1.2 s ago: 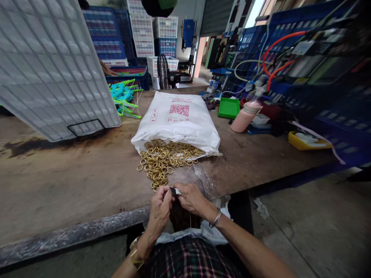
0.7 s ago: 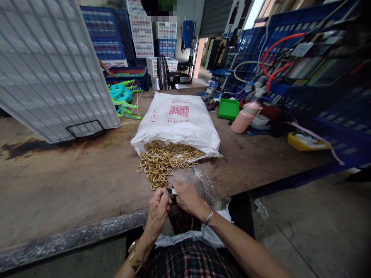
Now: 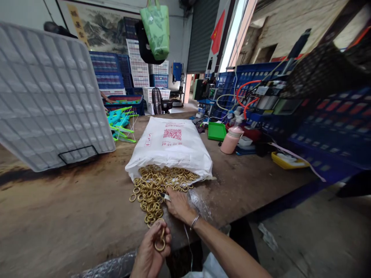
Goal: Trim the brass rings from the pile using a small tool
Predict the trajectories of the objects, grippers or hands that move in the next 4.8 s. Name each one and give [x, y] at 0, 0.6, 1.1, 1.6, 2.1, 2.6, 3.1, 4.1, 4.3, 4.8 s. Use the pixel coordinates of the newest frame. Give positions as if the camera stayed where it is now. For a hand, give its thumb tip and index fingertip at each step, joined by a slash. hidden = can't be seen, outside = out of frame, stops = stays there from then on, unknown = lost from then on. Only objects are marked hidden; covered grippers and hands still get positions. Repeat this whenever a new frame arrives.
small white-handled snips: [166, 197] [179, 209] [177, 212] [177, 222] [170, 225] [163, 208] [172, 203] [171, 212] [172, 208] [169, 224]
small bunch of brass rings: [160, 242] hidden hidden hidden hidden [158, 253] [155, 246] hidden hidden hidden
brass ring: hidden [169, 216] [167, 222] [168, 222] [162, 223] hidden hidden hidden hidden hidden
brass ring: hidden hidden hidden hidden hidden [160, 225] [160, 225] [164, 220] [164, 218] [161, 222]
left hand: [163, 224]/[164, 225] [169, 218]/[168, 217] [171, 222]/[171, 227] [168, 221]/[168, 228] [166, 224]/[165, 235] [163, 232]/[163, 235] [159, 222]/[160, 232] [166, 222]/[168, 229] [164, 221]/[165, 231] [163, 220]/[163, 229]
right hand: [169, 199]/[167, 196] [170, 215]/[173, 215] [170, 218]/[172, 222] [174, 223]/[173, 229] [177, 226]/[172, 221] [164, 211]/[163, 209] [170, 212]/[172, 214] [163, 216]/[168, 221] [165, 213]/[168, 222] [173, 229]/[166, 228]

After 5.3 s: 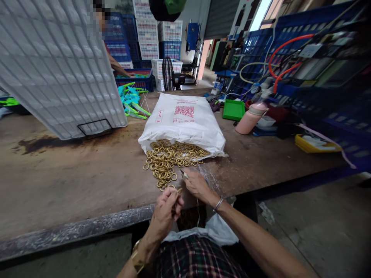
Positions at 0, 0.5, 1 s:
small white-handled snips: [185, 175] [176, 173] [186, 181]
small bunch of brass rings: [173, 210] [167, 206] [169, 203]
left hand: [177, 191]/[178, 200] [172, 192]/[172, 189] [176, 187]/[171, 191]
right hand: [185, 178]/[182, 177] [178, 176]/[177, 174] [177, 180]/[178, 186]

